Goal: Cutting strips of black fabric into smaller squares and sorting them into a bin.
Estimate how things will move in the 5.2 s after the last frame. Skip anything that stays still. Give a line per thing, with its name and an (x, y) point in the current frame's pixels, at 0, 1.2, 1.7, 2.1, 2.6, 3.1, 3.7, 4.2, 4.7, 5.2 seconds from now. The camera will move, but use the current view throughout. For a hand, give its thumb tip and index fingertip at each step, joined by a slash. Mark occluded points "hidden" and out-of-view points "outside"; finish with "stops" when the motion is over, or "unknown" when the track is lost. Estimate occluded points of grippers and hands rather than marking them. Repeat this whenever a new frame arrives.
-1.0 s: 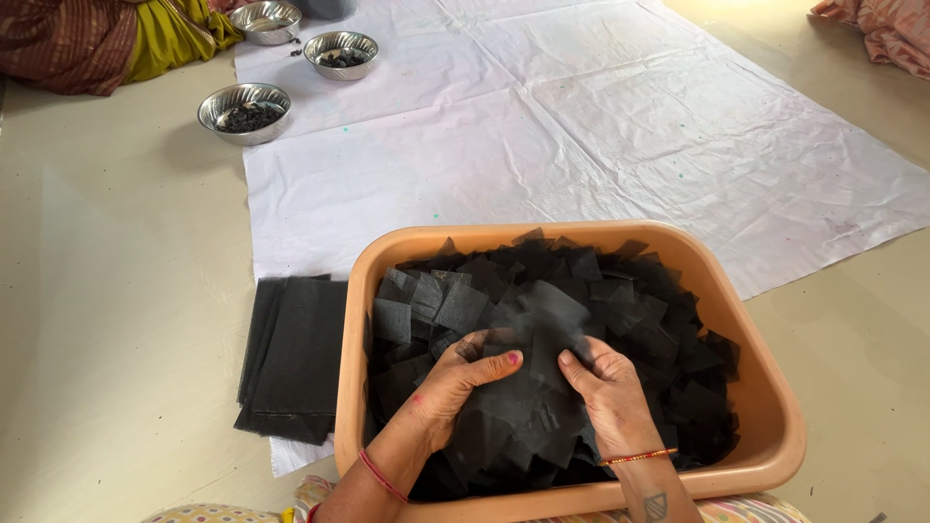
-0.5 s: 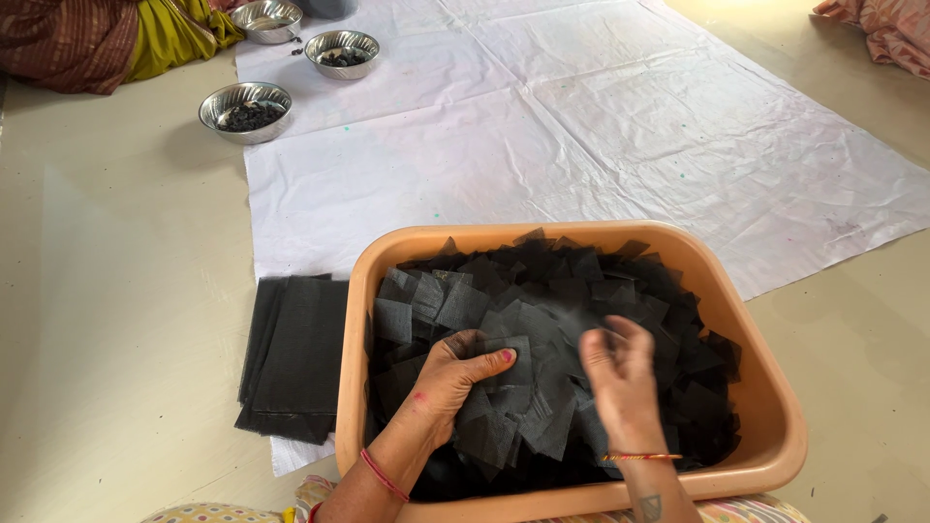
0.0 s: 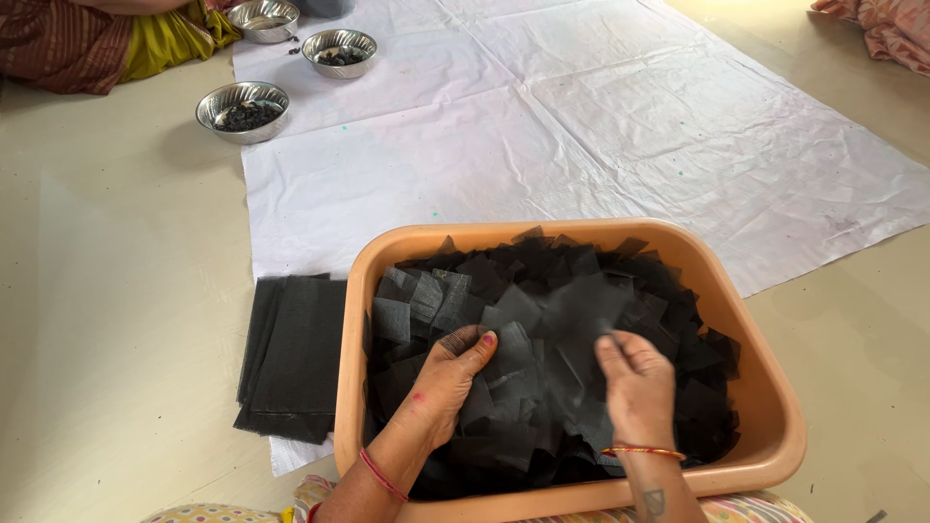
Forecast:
rectangular black fabric sheets: (302, 349) (302, 349) (302, 349) (302, 349) (302, 349) (302, 349) (312, 337) (315, 338) (318, 335) (320, 332)
left hand: (494, 336)/(499, 336) (529, 360)/(523, 355) (514, 352)/(511, 362) (510, 350)/(509, 364) (481, 331)/(479, 321) (363, 273)/(360, 281) (290, 356)/(277, 349) (290, 351)/(279, 345) (290, 346)/(294, 347) (295, 342)/(296, 342)
right hand: (601, 342)/(598, 334) (549, 357)/(550, 343) (587, 337)/(567, 337) (583, 341)/(580, 342) (518, 395)/(519, 359) (600, 362)/(592, 333) (567, 353)/(573, 333) (559, 360)/(566, 341) stops

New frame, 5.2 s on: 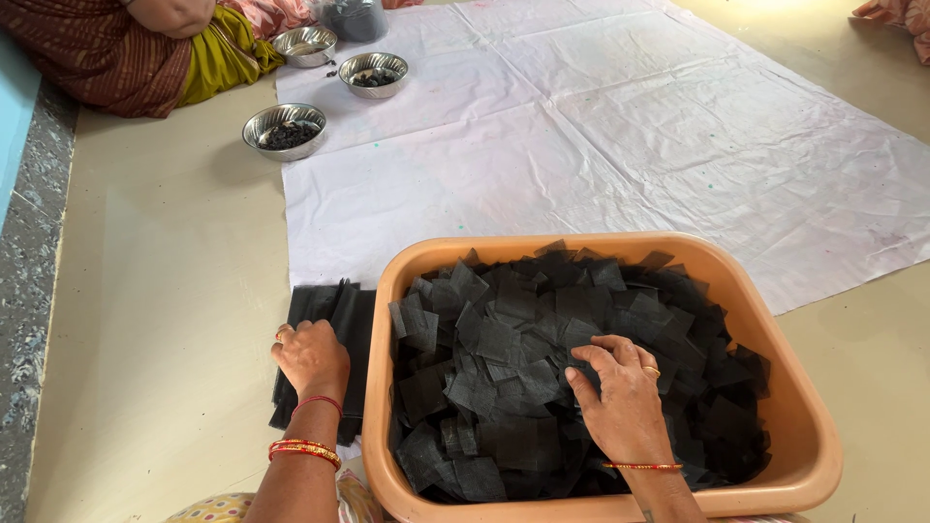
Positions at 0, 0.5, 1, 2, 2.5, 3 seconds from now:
rectangular black fabric sheets: (340, 338) (315, 303) (514, 367) (470, 356) (434, 356) (435, 350)
left hand: (320, 347)/(321, 348) (293, 289)/(282, 289) (451, 342)/(447, 325) (449, 330)/(448, 324) (436, 327)/(459, 324) (448, 330)/(463, 335)
right hand: (570, 374)/(578, 355) (569, 370)/(575, 352) (569, 363)/(531, 343) (534, 386)/(525, 346) (497, 421)/(471, 362) (472, 446)/(463, 373)

